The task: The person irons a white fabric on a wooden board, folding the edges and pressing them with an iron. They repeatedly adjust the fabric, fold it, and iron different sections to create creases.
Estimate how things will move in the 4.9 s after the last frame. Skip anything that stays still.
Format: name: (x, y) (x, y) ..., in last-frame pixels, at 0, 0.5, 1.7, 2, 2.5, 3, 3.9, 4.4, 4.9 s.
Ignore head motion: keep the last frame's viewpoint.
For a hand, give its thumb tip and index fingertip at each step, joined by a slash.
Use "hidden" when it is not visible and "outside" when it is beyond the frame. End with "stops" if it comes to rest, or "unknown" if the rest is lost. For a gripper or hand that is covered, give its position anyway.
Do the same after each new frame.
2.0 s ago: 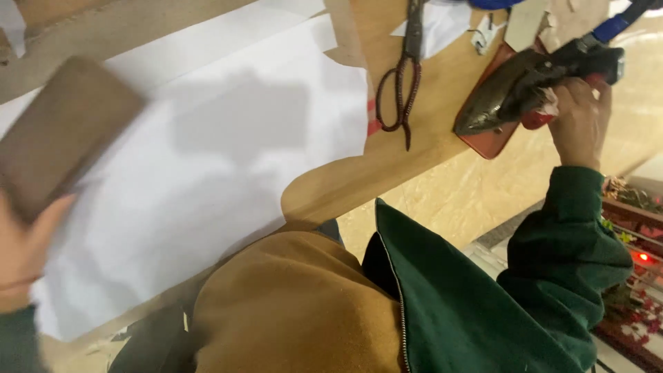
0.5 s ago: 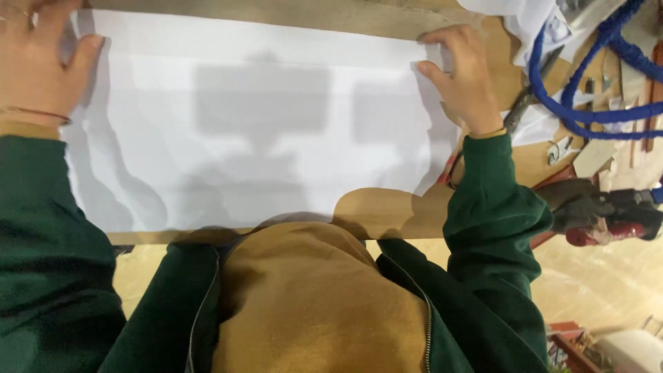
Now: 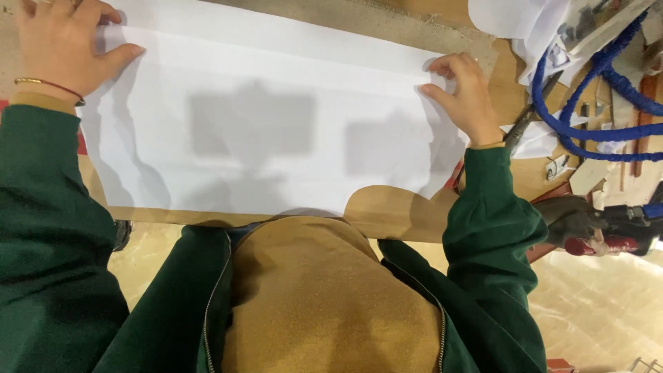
white fabric piece: (269, 114) (254, 111) (266, 119) (260, 121) (260, 120) (263, 122) (255, 126) stops
left hand: (137, 46)/(109, 20) (246, 71)/(247, 56) (327, 74)/(320, 68) (328, 63)/(316, 58) (305, 45)/(301, 63) (304, 59)/(303, 70) (244, 50)/(252, 53) (240, 62)/(243, 59) (235, 46)/(231, 57)
right hand: (420, 85)/(432, 72) (458, 84)/(452, 81) (455, 86)/(458, 90) (460, 82)/(463, 85) (464, 86)/(456, 90) (452, 99)/(454, 93) (436, 88)/(421, 85) (411, 116)/(425, 88) (411, 116)/(427, 89)

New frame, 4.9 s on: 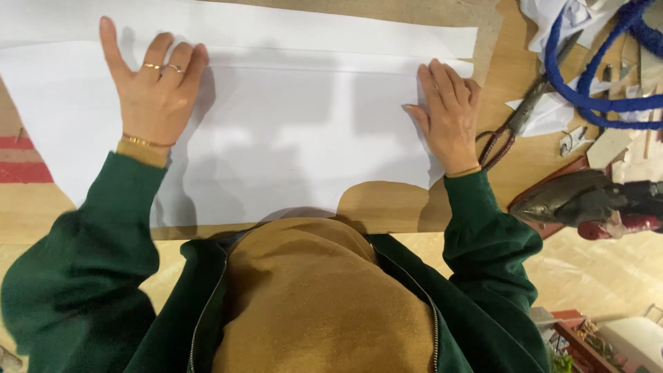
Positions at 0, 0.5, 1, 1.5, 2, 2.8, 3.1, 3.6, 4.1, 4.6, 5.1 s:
white fabric piece: (243, 119) (246, 115) (239, 118) (244, 118) (254, 118) (254, 118) (254, 118) (254, 118) (243, 121) (231, 123) (214, 123)
steam iron with red handle: (590, 205) (590, 205) (590, 205) (590, 205) (590, 205) (567, 201) (469, 110) (390, 66) (379, 68) (388, 68) (388, 68)
left hand: (197, 40)/(195, 55) (213, 66)/(219, 51) (210, 34)/(213, 61) (211, 77)/(234, 55) (209, 79)/(252, 52) (213, 84)/(250, 57) (227, 80)/(247, 58) (213, 62)/(222, 60) unknown
right hand: (406, 103)/(422, 70) (398, 97)/(416, 67) (356, 55)/(345, 60) (346, 107)/(359, 68) (467, 113)/(499, 85) (571, 212)/(601, 194) (471, 117)/(500, 95) (364, 82)/(408, 55) (319, 106)/(337, 31) (147, 58)/(146, 55) (126, 46)/(123, 63)

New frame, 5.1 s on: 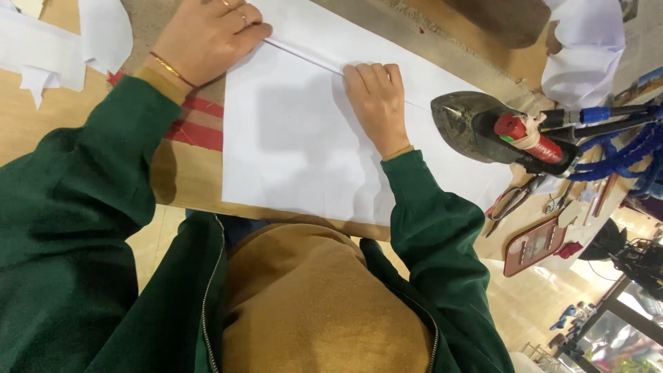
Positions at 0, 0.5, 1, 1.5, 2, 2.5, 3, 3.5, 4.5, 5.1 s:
white fabric piece: (331, 130) (326, 129) (330, 129) (327, 132) (371, 117) (384, 124) (388, 121) (359, 122) stops
steam iron with red handle: (504, 133) (504, 133) (504, 133) (504, 133) (504, 133) (504, 133) (504, 133) (504, 133) (384, 80) (325, 41)
left hand: (252, 25)/(266, 25) (266, 49)/(264, 24) (248, 15)/(254, 23) (251, 14)/(252, 25) (235, 26)/(244, 27) (250, 24)/(250, 43) (237, 19)/(238, 43) (235, 52)/(267, 38) (240, 49)/(246, 40) outside
right hand: (358, 65)/(349, 76) (333, 56)/(330, 66) (342, 56)/(332, 66) (323, 51)/(320, 62) (300, 70)/(300, 53) (329, 77)/(326, 80) (358, 67)/(339, 70) (397, 139)/(406, 130) (347, 99)/(403, 93) (265, 55)/(328, 36)

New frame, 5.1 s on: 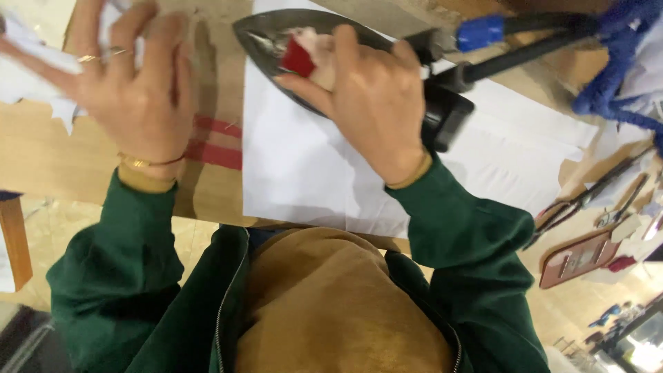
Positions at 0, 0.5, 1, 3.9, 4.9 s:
steam iron with red handle: (337, 67) (349, 65) (364, 78) (647, 291) (639, 291)
brown wooden pressing block: hidden hidden hidden (558, 128) (358, 85)
right hand: (271, 86)/(341, 60) (240, 73)/(323, 56) (285, 84)/(328, 64) (630, 300)/(623, 292) unknown

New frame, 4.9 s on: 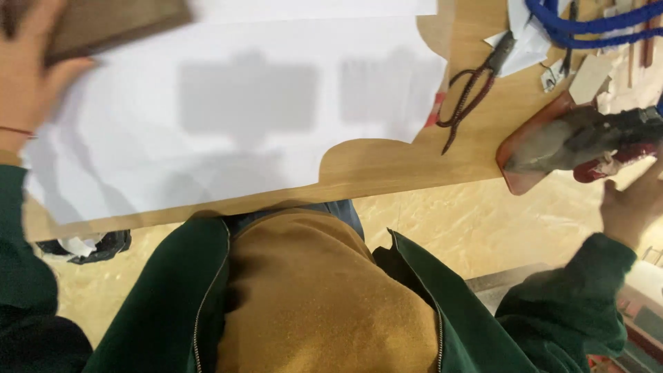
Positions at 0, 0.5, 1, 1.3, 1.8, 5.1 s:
white fabric piece: (233, 104) (233, 104) (205, 73) (215, 79) (204, 80) (206, 87)

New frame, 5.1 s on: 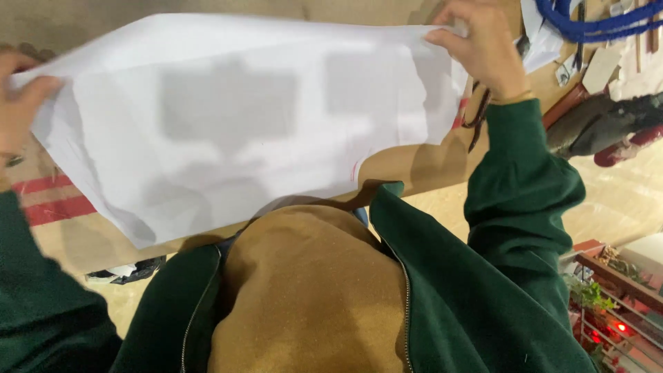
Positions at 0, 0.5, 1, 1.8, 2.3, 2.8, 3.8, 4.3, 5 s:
white fabric piece: (254, 119) (240, 96) (223, 67) (236, 90) (233, 82) stops

